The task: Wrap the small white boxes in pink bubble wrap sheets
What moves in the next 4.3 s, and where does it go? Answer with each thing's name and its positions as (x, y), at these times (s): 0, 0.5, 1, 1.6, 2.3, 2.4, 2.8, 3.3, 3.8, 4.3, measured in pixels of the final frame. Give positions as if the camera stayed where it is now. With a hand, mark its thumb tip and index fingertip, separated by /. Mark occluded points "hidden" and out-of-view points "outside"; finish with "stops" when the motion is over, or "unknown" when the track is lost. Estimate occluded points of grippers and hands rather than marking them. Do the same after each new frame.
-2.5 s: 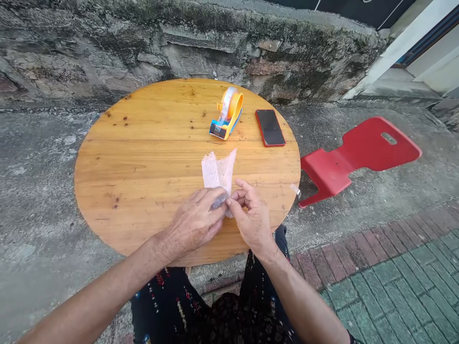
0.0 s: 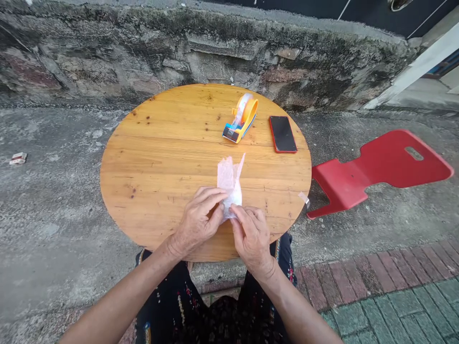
left hand: (221, 205)/(230, 197) (235, 192)/(231, 199) (229, 193)/(227, 199) (226, 196)/(233, 195) (226, 220)/(236, 205) (227, 221)/(235, 207) (226, 216)/(234, 214) (224, 215)/(234, 206) (230, 219)/(238, 208) (230, 216)/(237, 210)
right hand: (235, 220)/(228, 205) (236, 219)/(231, 206) (237, 221)/(229, 210) (239, 218)/(232, 209) (238, 217)/(232, 206) (240, 221)/(234, 207) (244, 215)/(238, 210) (236, 219)/(228, 209) (260, 209)/(246, 202) (241, 179)/(236, 184)

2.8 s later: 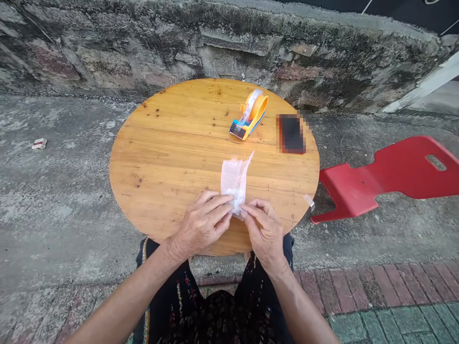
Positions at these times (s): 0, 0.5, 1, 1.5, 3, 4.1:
right hand: (245, 212)/(239, 206) (236, 215)/(229, 205) (261, 207)/(248, 200) (245, 176)/(240, 181) (242, 170)/(244, 167) (237, 189)/(236, 190)

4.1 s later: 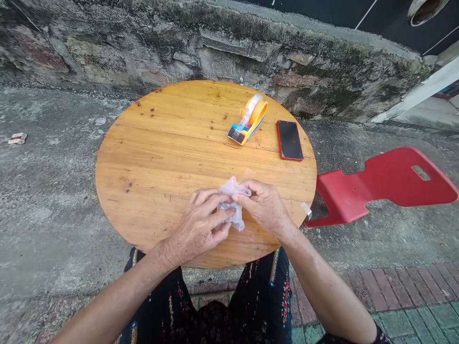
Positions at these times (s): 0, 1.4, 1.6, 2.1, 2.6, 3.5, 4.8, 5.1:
pink bubble wrap sheet with small white box: (234, 202) (227, 215) (226, 217) (231, 215) stops
left hand: (225, 218)/(237, 214) (226, 219)/(229, 206) (226, 220)/(228, 205) (227, 221)/(231, 218) (227, 221)/(231, 220) (217, 227)/(230, 223) stops
right hand: (236, 197)/(235, 199) (236, 223)/(225, 213) (237, 223)/(227, 213) (238, 221)/(229, 216) (239, 224)/(230, 217) (242, 227)/(228, 223) (247, 228)/(231, 222) (242, 223)/(231, 218)

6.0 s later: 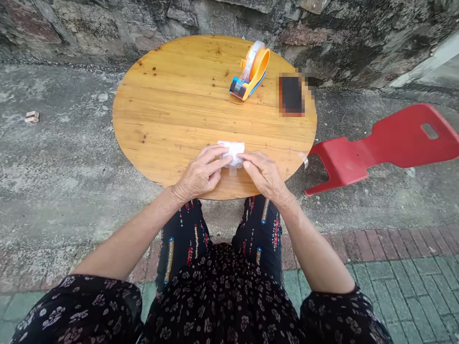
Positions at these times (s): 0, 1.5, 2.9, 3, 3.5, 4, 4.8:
left hand: (218, 168)/(238, 159) (229, 175)/(230, 174) (232, 172)/(228, 172) (232, 171)/(228, 172) (231, 169)/(229, 170) (224, 174)/(225, 173) (234, 166)/(234, 155)
right hand: (246, 164)/(236, 159) (235, 158)/(236, 159) stops

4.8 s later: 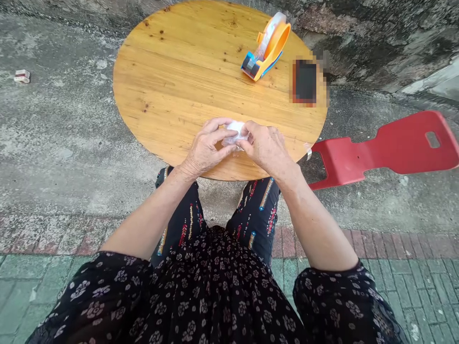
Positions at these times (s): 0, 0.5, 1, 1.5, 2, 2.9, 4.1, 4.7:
pink bubble wrap sheet with small white box: (235, 133) (237, 130) (242, 121) stops
left hand: (239, 146)/(239, 135) (241, 130)/(241, 121) (244, 110)/(243, 113) (237, 136)/(243, 106) (238, 135)/(246, 112) (240, 133)/(248, 111) stops
right hand: (240, 142)/(242, 136) (242, 128)/(244, 127) (242, 112)/(248, 114) (243, 112)/(246, 118) (251, 112)/(244, 114) (250, 134)/(246, 115) (247, 131)/(243, 132) (251, 132)/(250, 115)

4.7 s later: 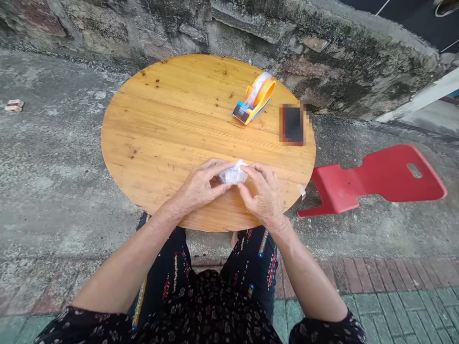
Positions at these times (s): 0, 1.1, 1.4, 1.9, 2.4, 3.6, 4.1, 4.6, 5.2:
pink bubble wrap sheet with small white box: (234, 174) (232, 174) (234, 174) (233, 173) (233, 174) (236, 179) (235, 181) (237, 185) (239, 191)
left hand: (232, 184)/(241, 164) (233, 185)/(240, 164) (233, 185)/(241, 165) (231, 184)/(239, 167) (232, 184)/(241, 168) (231, 192)/(230, 160) (224, 192)/(233, 174) (225, 201)/(237, 188) (224, 200)/(222, 179)
right hand: (242, 182)/(241, 168) (242, 175)/(236, 177) (241, 177)/(236, 180) (240, 178)/(235, 180) (241, 180)/(234, 179) (251, 194)/(257, 162) (243, 187)/(238, 167) (252, 195)/(247, 173) (262, 195)/(255, 184)

